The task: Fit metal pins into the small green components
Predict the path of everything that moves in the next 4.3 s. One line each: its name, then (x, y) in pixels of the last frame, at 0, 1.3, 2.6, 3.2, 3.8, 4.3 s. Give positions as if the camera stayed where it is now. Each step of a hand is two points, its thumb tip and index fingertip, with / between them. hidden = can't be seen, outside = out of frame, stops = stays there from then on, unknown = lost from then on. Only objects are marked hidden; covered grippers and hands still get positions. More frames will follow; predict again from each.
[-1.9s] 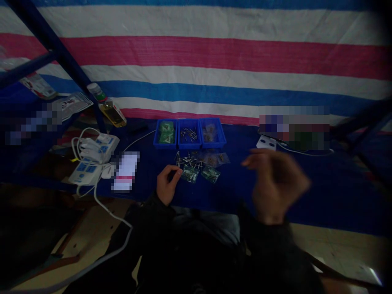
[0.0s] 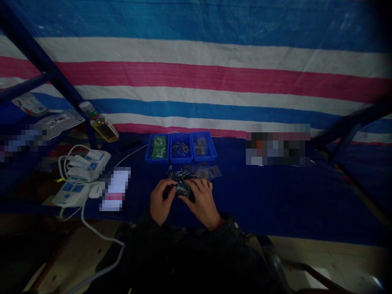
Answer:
left hand: (175, 188)/(177, 185) (176, 190)/(179, 189) (181, 196)/(182, 191) (180, 194)/(178, 196) (183, 196)/(182, 197) (177, 192)/(174, 190)
right hand: (180, 196)/(183, 182) (182, 198)/(179, 189) (189, 192)/(184, 194) (189, 192)/(191, 202) (190, 192)/(191, 200) (191, 192)/(190, 185)

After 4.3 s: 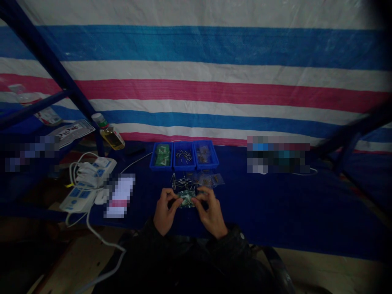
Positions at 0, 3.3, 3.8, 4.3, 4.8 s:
clear bag of green components: (187, 199) (162, 149) stops
clear bag of green components: hidden (206, 195) (204, 197) (194, 193) (190, 193)
left hand: (181, 199)/(178, 197) (177, 163)/(180, 159) (182, 190)/(185, 188) (188, 197)/(187, 201) (184, 194)/(185, 197)

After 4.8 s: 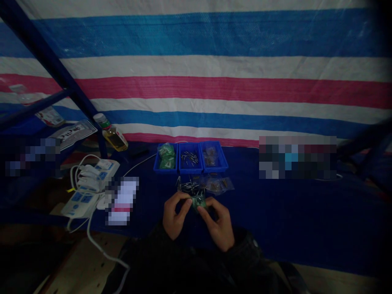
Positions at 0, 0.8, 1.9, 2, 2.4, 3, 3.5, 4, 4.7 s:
clear bag of green components: (198, 201) (200, 206) (200, 195) (202, 196) (200, 200) (199, 200) (198, 204) (189, 190) (172, 152)
left hand: (191, 201)/(193, 204) (197, 206)/(193, 197) (192, 199)/(196, 199) (192, 199)/(198, 198) (191, 199)/(194, 199) (190, 198)/(196, 197) (190, 200)/(198, 200) (183, 190)/(183, 192) (173, 155)/(171, 146)
right hand: (200, 207)/(202, 213) (205, 205)/(204, 213) (206, 201)/(207, 210) (207, 201)/(207, 207) (208, 206)/(204, 203) (205, 206)/(205, 200) (207, 208)/(204, 204) (203, 208)/(201, 210) (204, 208)/(220, 225)

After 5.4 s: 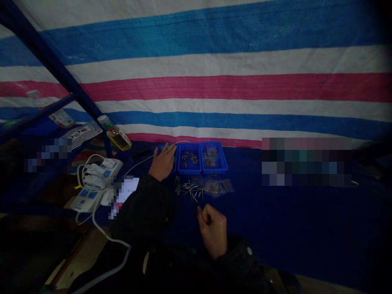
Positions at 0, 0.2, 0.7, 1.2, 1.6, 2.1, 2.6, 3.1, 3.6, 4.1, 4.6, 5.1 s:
left hand: (172, 156)/(178, 148) (172, 161)/(174, 156) (175, 182)/(175, 182) (168, 184)/(169, 187) (191, 208)/(192, 210) (188, 204)/(191, 209) (189, 206)/(191, 212) (189, 205)/(188, 215) (190, 207)/(190, 212) (189, 206)/(188, 212) (187, 205)/(186, 217) (190, 208)/(190, 215)
right hand: (200, 209)/(209, 224) (200, 208)/(207, 222) (199, 208)/(208, 222) (198, 208)/(206, 221) (201, 208)/(201, 201) (197, 207)/(193, 208) (194, 208)/(192, 208) (194, 208)/(193, 213) (195, 207)/(194, 213) (195, 209)/(192, 211) (194, 209)/(193, 208) (195, 208)/(193, 207)

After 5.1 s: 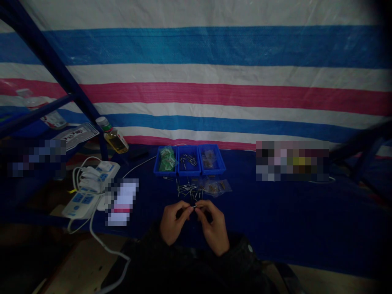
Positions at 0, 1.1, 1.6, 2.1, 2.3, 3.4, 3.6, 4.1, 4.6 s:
left hand: (192, 208)/(192, 216) (192, 208)/(192, 215) (189, 207)/(190, 214) (163, 185)/(166, 180) (164, 182)/(166, 179) (191, 201)/(190, 202) (192, 203)/(192, 204) (192, 204)/(193, 206) (193, 204)/(194, 208)
right hand: (197, 209)/(195, 208) (197, 208)/(196, 214) (199, 207)/(197, 211) (206, 170)/(205, 163) (212, 183)/(210, 180) (193, 209)/(192, 207) (193, 209)/(191, 210) (198, 207)/(194, 208) (199, 207)/(195, 207)

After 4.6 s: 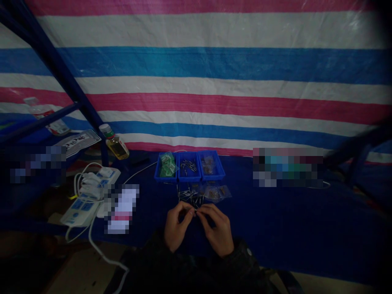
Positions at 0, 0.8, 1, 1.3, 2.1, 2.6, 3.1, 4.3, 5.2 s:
small metal pin: (196, 211) (196, 210) (196, 210) (196, 210) (197, 209) (197, 207) (201, 174) hidden hidden
left hand: (194, 209)/(195, 213) (196, 210)/(197, 219) (196, 211)/(196, 219) (196, 210)/(196, 219) (195, 210)/(195, 218) (189, 206)/(190, 208) (168, 187)/(171, 184) (174, 194)/(174, 196) (192, 204)/(191, 208)
right hand: (201, 212)/(196, 213) (203, 211)/(198, 213) (202, 212)/(198, 214) (204, 211)/(198, 214) (204, 210)/(200, 214) (205, 208)/(201, 210) (201, 177)/(200, 172) (198, 208)/(195, 209) (198, 208)/(193, 207)

